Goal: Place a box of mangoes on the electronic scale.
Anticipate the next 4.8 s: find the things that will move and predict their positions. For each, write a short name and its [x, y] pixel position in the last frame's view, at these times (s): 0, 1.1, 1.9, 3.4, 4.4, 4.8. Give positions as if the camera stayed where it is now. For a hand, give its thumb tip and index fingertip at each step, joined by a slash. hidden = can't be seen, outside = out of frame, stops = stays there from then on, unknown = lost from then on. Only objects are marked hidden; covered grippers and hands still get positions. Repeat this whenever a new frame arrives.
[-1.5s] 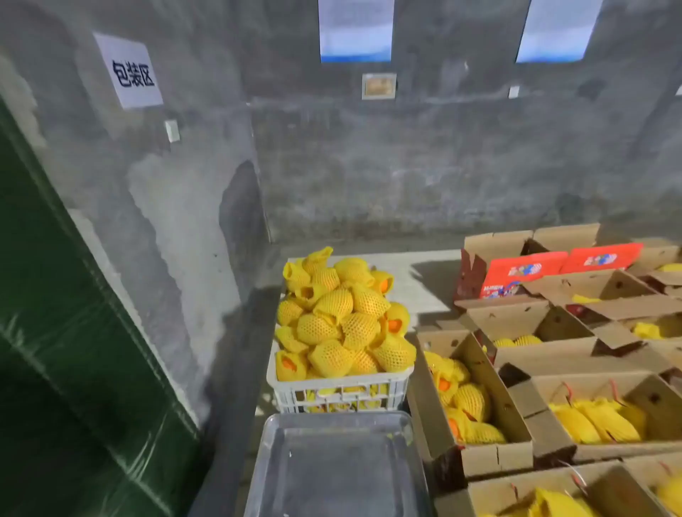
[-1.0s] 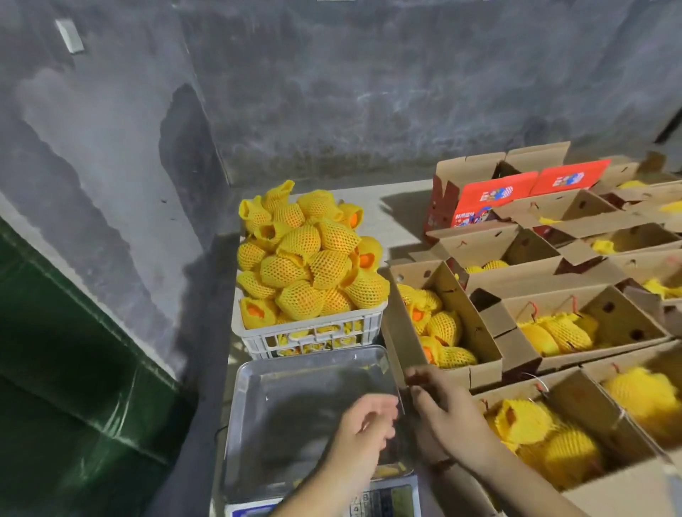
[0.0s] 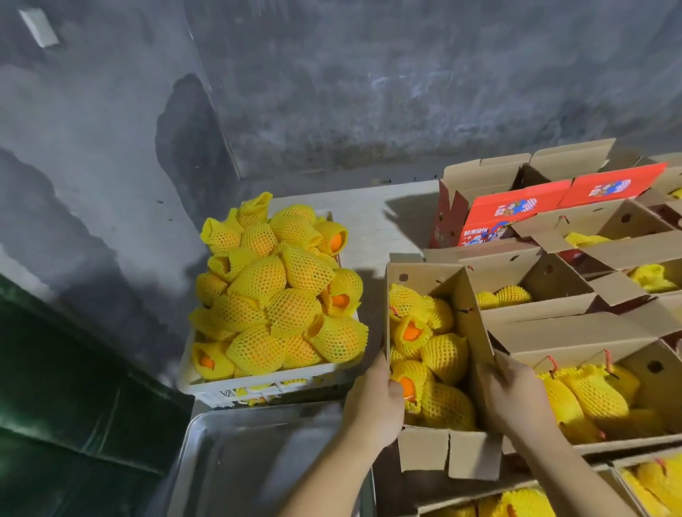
open cardboard box of netted mangoes: [437, 357] [226, 476] outside [254, 496] stops
mango in yellow foam net: [339, 338] [339, 338] [339, 338] [339, 338] [327, 337] [291, 326]
left hand: [390, 375]/[391, 351] [143, 420]/[181, 396] outside/[204, 490] outside/[156, 501] [251, 378]/[263, 368] [303, 348]/[267, 293]
right hand: [484, 361]/[472, 363] outside outside [205, 504]/[213, 454] [301, 333]/[340, 317] [270, 302]/[286, 326]

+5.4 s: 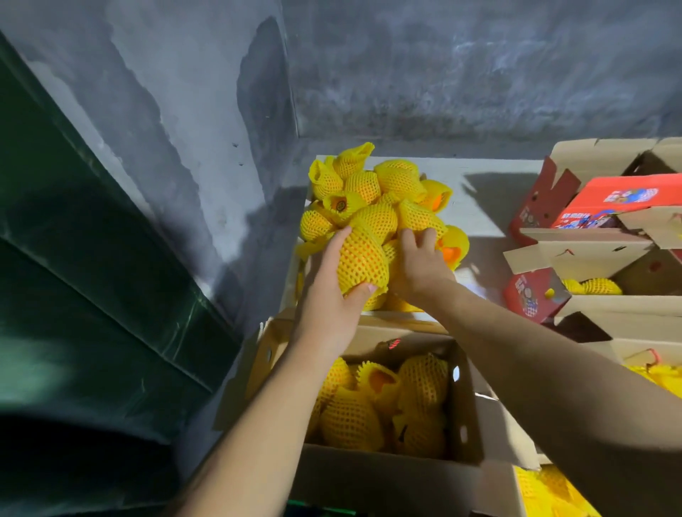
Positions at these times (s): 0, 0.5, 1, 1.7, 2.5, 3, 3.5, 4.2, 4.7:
mango in yellow foam net: [361, 262] [322, 378] hidden hidden hidden hidden hidden [288, 358] [288, 358]
mango in yellow foam net: [396, 263] [420, 289] [368, 349] [308, 378] [343, 365] stops
mango in yellow foam net: [422, 219] [422, 219] [422, 219] [422, 219] [422, 219] [422, 219] [417, 226] [418, 209] [377, 275]
left hand: [369, 282]/[347, 225] [329, 406]/[324, 332] [317, 392]/[314, 334] [269, 428]/[279, 371] [257, 413]/[248, 422] [283, 383]/[285, 386] [355, 303]/[366, 290] [379, 265]/[376, 239] [383, 302]/[374, 277]
right hand: [391, 285]/[402, 242] [394, 291]/[415, 271] [321, 394]/[358, 335] [277, 433]/[295, 355] [268, 421]/[265, 369] [287, 398]/[287, 359] [412, 268]/[432, 221] [403, 242]/[427, 191] [369, 322]/[388, 244]

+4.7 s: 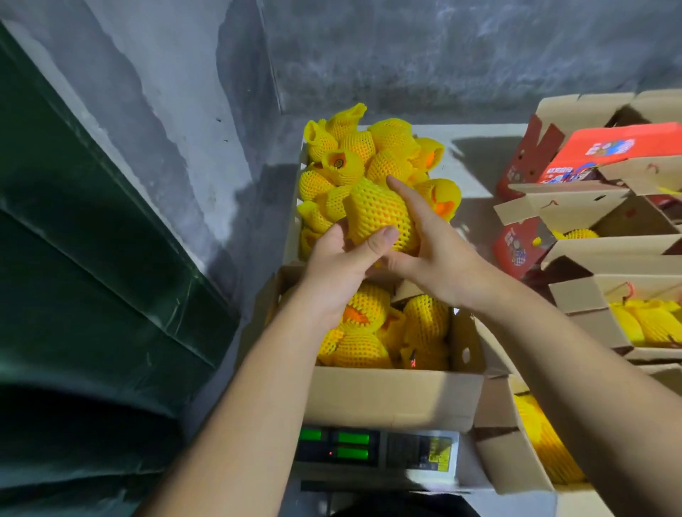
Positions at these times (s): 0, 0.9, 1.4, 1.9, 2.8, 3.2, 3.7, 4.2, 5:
mango in yellow foam net: [382, 219] [417, 339] [417, 339] [417, 339] [417, 339] [411, 334] [404, 329] [414, 261] [375, 182]
left hand: [392, 231]/[380, 216] [352, 319]/[358, 290] [322, 353]/[326, 326] [304, 353]/[311, 335] [285, 365]/[289, 356] [308, 369]/[313, 358] [335, 346]/[343, 342] [377, 292]/[381, 274] [378, 256]/[383, 246]
right hand: [379, 255]/[393, 182] [394, 314]/[396, 282] [335, 370]/[327, 329] [322, 379]/[313, 336] [298, 389]/[288, 358] [318, 386]/[310, 354] [398, 347]/[416, 327] [412, 244]/[405, 242] [385, 229]/[394, 160]

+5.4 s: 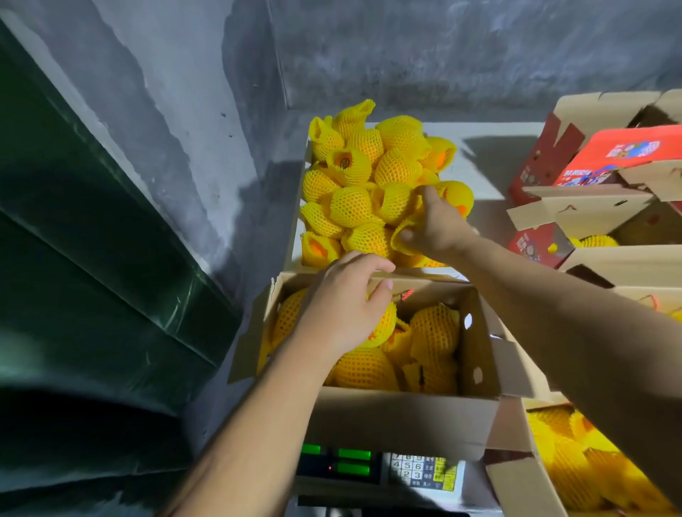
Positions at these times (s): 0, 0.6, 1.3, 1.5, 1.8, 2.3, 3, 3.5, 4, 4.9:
mango in yellow foam net: [455, 199] [455, 199] [455, 199] [443, 197] [463, 174] [399, 274] [394, 397] stops
left hand: [387, 278]/[393, 265] [432, 263]/[431, 244] [446, 260]/[440, 242] [449, 252]/[443, 225] [449, 223]/[424, 181] [400, 319]/[372, 228] [325, 379]/[335, 342] [307, 380]/[318, 351] [308, 375]/[318, 349] [267, 343]/[282, 345]
right hand: [402, 235]/[419, 198] [426, 264]/[444, 207] [457, 212]/[485, 177] [434, 212]/[453, 187] [471, 171]/[461, 148] [377, 283]/[385, 247] [348, 388]/[361, 320] [324, 406]/[322, 346] [318, 399]/[315, 346] [477, 344]/[468, 345]

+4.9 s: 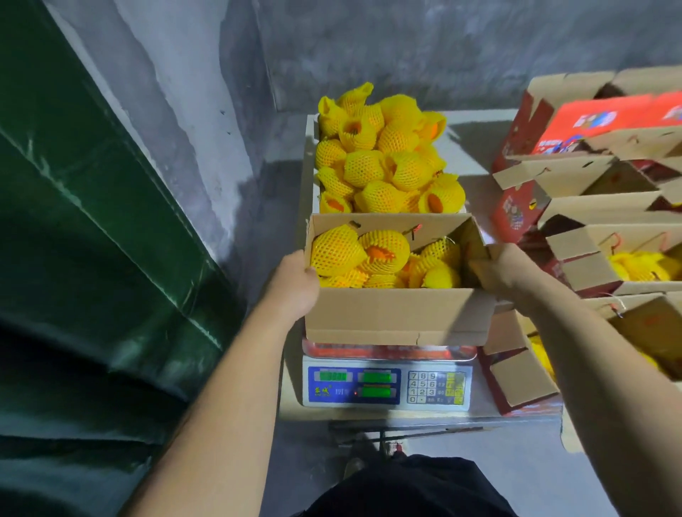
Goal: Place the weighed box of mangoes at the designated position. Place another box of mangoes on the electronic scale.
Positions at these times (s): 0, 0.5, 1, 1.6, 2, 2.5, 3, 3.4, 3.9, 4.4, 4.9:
open cardboard box of netted mangoes: [394, 277] [421, 257] [664, 266] hidden hidden hidden outside outside outside stops
left hand: [306, 268]/[317, 272] [315, 226]/[332, 231] [548, 185]/[557, 173] unknown
right hand: [478, 259]/[471, 263] [528, 256]/[524, 270] outside unknown

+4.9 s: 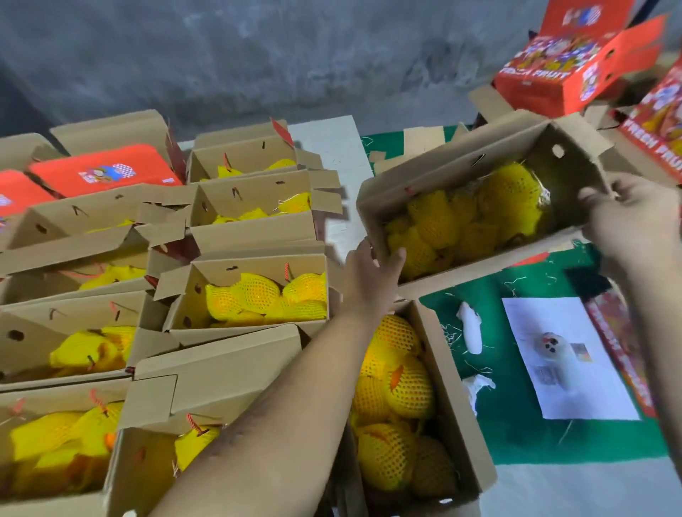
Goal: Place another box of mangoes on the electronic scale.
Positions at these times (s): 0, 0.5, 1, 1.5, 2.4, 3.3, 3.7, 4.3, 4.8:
open cardboard box of netted mangoes with straw padding: [480, 208] [189, 286] outside outside outside outside stops
left hand: [388, 251]/[383, 249] outside/[17, 313] outside unknown
right hand: [585, 185]/[577, 179] [295, 258]/[295, 264] outside outside outside outside outside outside outside

